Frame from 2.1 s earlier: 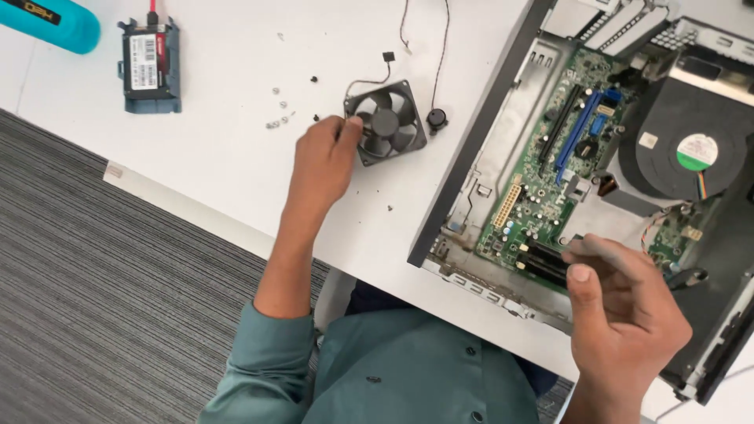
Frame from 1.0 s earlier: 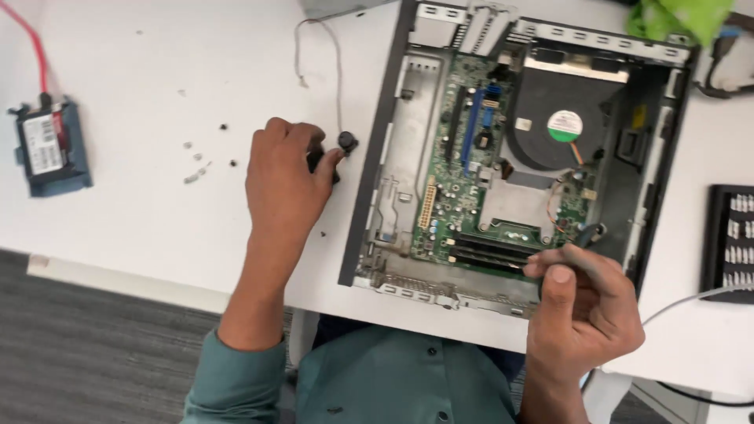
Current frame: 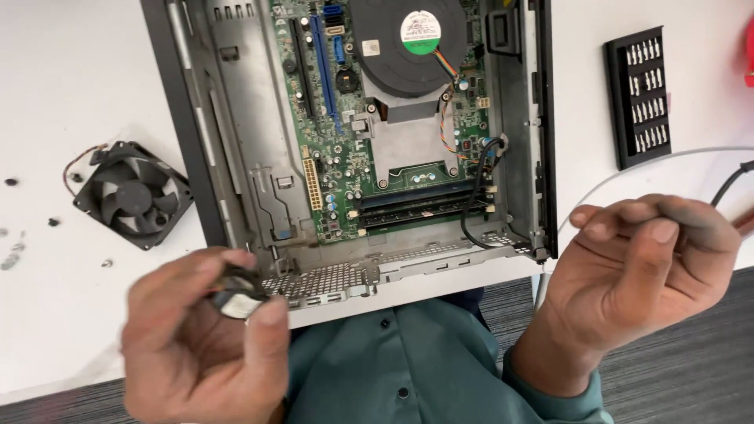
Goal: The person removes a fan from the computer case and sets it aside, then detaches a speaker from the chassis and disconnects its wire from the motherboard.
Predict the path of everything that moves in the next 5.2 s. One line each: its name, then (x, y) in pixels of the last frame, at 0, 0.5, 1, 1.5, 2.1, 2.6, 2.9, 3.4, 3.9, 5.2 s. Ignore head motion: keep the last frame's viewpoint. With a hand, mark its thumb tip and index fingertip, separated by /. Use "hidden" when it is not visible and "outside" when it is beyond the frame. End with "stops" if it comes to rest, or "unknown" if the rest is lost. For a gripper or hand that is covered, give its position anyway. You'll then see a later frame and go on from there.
small black speaker with wire: (239, 294) (361, 220) (376, 271) (328, 264) (358, 201) (382, 152) (359, 213) (355, 223) (337, 207) (337, 212)
open desktop computer case: (365, 118) (365, 118) (379, 134) (405, 135) (450, 134) (399, 95) (364, 93) (356, 84) stops
left hand: (258, 295)/(196, 268) (384, 232)/(352, 200) (406, 295)/(372, 269) (416, 333)/(323, 269) (419, 286)/(425, 222) (383, 253)/(375, 211) (369, 271)/(338, 231) (365, 271)/(336, 224) (354, 237)/(303, 192) (368, 231)/(314, 196)
right hand: (659, 231)/(647, 223) (571, 212)/(600, 170) (536, 209)/(562, 150) (605, 209)/(667, 127) (596, 144)/(593, 104) (556, 117)/(551, 88) (523, 182)/(528, 137) (521, 179)/(533, 131) (516, 196)/(535, 141) (554, 86)/(556, 36)

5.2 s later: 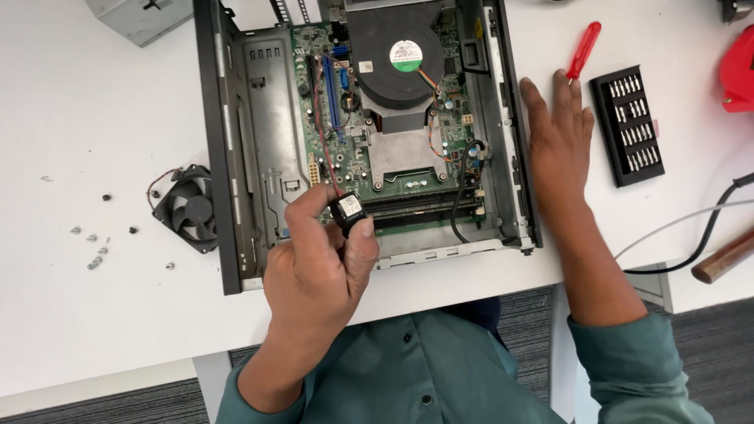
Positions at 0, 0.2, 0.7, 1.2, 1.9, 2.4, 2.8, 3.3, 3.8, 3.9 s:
small black speaker with wire: (348, 210) (347, 207) (343, 197) (330, 194) (344, 200) (361, 213) (385, 215) (373, 212) (433, 162) (438, 161)
blue-handled screwdriver: hidden hidden hidden hidden (552, 77) (535, 121) stops
red-handled screwdriver: (582, 53) (582, 53) (582, 53) (582, 53) (597, 36) (657, 44) (657, 44) (657, 44) hidden hidden
black screwdriver bit holder: (627, 125) (627, 125) (627, 125) (627, 125) (635, 124) (640, 142) stops
left hand: (367, 216)/(330, 192) (367, 215)/(327, 189) (365, 207)/(322, 178) (353, 207)/(309, 176) (365, 211)/(324, 183) (380, 221)/(342, 194) (387, 230)/(360, 200) (365, 223)/(355, 196) (198, 227)/(214, 206) (192, 229)/(212, 210)
right hand: (530, 123)/(525, 85) (545, 118)/(526, 80) (483, 186)/(497, 131) (416, 225)/(409, 199) (528, 122)/(528, 84) (550, 119)/(549, 81) (405, 216)/(367, 177) (395, 219)/(395, 205) (434, 174)/(448, 179) (437, 172)/(452, 181)

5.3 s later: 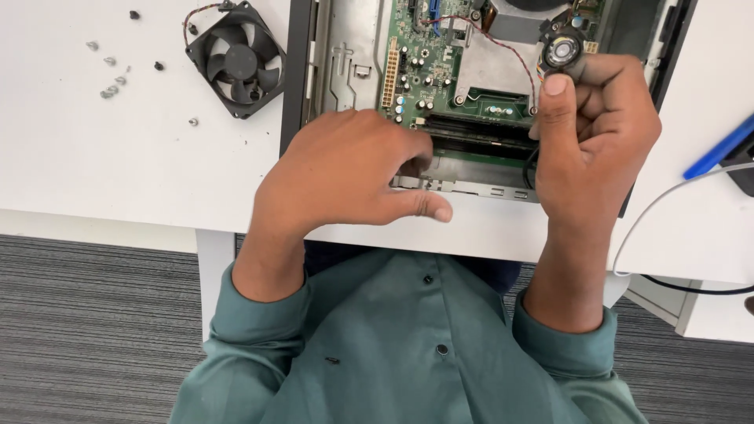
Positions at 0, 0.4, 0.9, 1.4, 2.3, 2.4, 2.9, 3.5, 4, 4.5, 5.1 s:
small black speaker with wire: (562, 49) (650, 54) (753, 42) (747, 47) outside outside (639, 54) (570, 79) (474, 145) (468, 134) (456, 132)
left hand: (450, 207)/(412, 162) (396, 185)/(417, 169) (400, 187)/(423, 169) (403, 191)/(421, 173) (407, 185)/(408, 180) (402, 182)/(408, 181) (399, 199)/(413, 151) (417, 200)/(415, 152) (468, 173)/(453, 128) (452, 154)/(443, 132) (442, 128)/(416, 136)
right hand: (558, 74)/(561, 88) (641, 87)/(616, 103) (733, 88)/(689, 106) (739, 82)/(703, 98) outside/(745, 93) outside/(729, 88) (633, 108)/(617, 112) (579, 119)/(580, 113) (511, 160)/(510, 141) (480, 154)/(487, 115) (462, 154)/(480, 118)

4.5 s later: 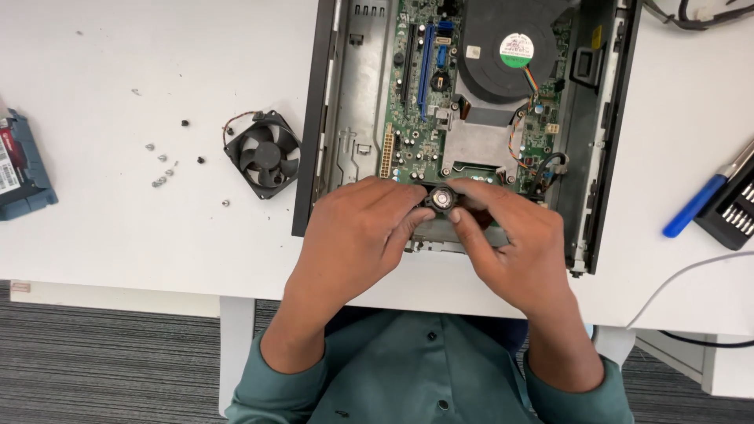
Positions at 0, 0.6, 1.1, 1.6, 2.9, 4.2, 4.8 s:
small black speaker with wire: (442, 198) (433, 196) (433, 195) (439, 200) (438, 198) outside (689, 146)
left hand: (429, 215)/(421, 197) (420, 194)/(401, 201) (419, 198)/(407, 198) (309, 173)/(324, 160) (395, 204)/(364, 220) (439, 241)/(425, 221) (453, 259)/(462, 256)
right hand: (455, 212)/(456, 182) (441, 213)/(452, 184) (441, 212)/(450, 184) (438, 213)/(450, 187) (430, 212)/(446, 192) outside (680, 172)/(668, 154)

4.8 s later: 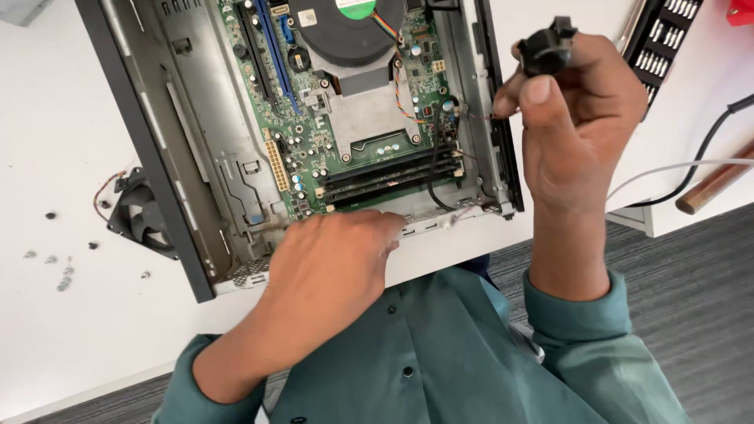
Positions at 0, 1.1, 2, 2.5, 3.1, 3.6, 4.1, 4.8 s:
small black speaker with wire: (547, 49) hidden (443, 150) (466, 132) hidden hidden hidden (496, 135)
open desktop computer case: (316, 104) (359, 197) (338, 157) (322, 139) (324, 132) stops
thick black internal cable: (434, 159) (434, 159) (434, 159) (434, 159) (434, 159) (459, 189) (483, 210) (437, 207)
left hand: (373, 244)/(381, 238) (403, 279)/(398, 257) (395, 269)/(395, 257) (387, 265)/(393, 248) (428, 221)/(409, 229) (467, 209)/(452, 216) (515, 254)/(499, 255) (438, 270)/(431, 247)
right hand: (545, 82)/(533, 64) (516, 97)/(510, 101) (454, 174)/(456, 150) (466, 157)/(463, 122) (739, 204)/(705, 132) outside/(729, 137) outside/(750, 172) (478, 159)/(491, 130)

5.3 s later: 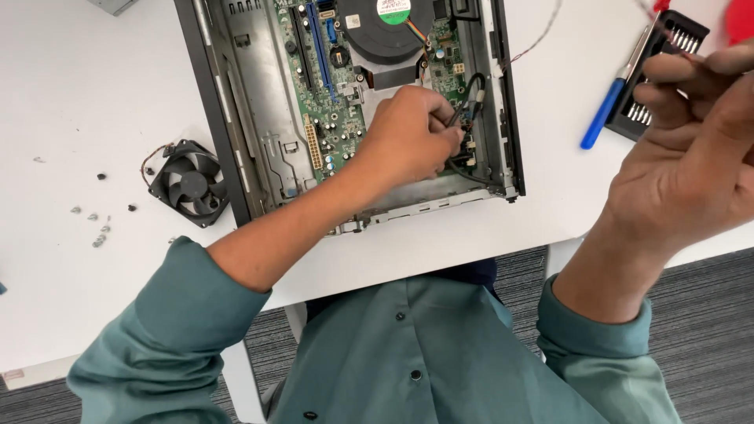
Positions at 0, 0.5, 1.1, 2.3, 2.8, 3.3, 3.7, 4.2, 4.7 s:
small black speaker with wire: hidden hidden (711, 55) (431, 152) (438, 160) (439, 160) (436, 154) (443, 148) hidden
thick black internal cable: (457, 115) (481, 108) (478, 152) (447, 80) stops
left hand: (460, 138)/(452, 135) (482, 125)/(477, 112) (467, 116)/(463, 93) (420, 161)/(435, 136) (429, 180)/(437, 143) (428, 162)/(434, 162) (433, 174)/(436, 138) (431, 166)/(448, 131) (427, 184)/(455, 170)
right hand: (722, 79)/(680, 77) (675, 83)/(674, 78) (608, 99)/(650, 82) (447, 163)/(445, 126) (452, 146)/(452, 148) (451, 167)/(449, 141) (456, 159)/(457, 153) (471, 165)/(454, 148) (474, 112)/(472, 85)

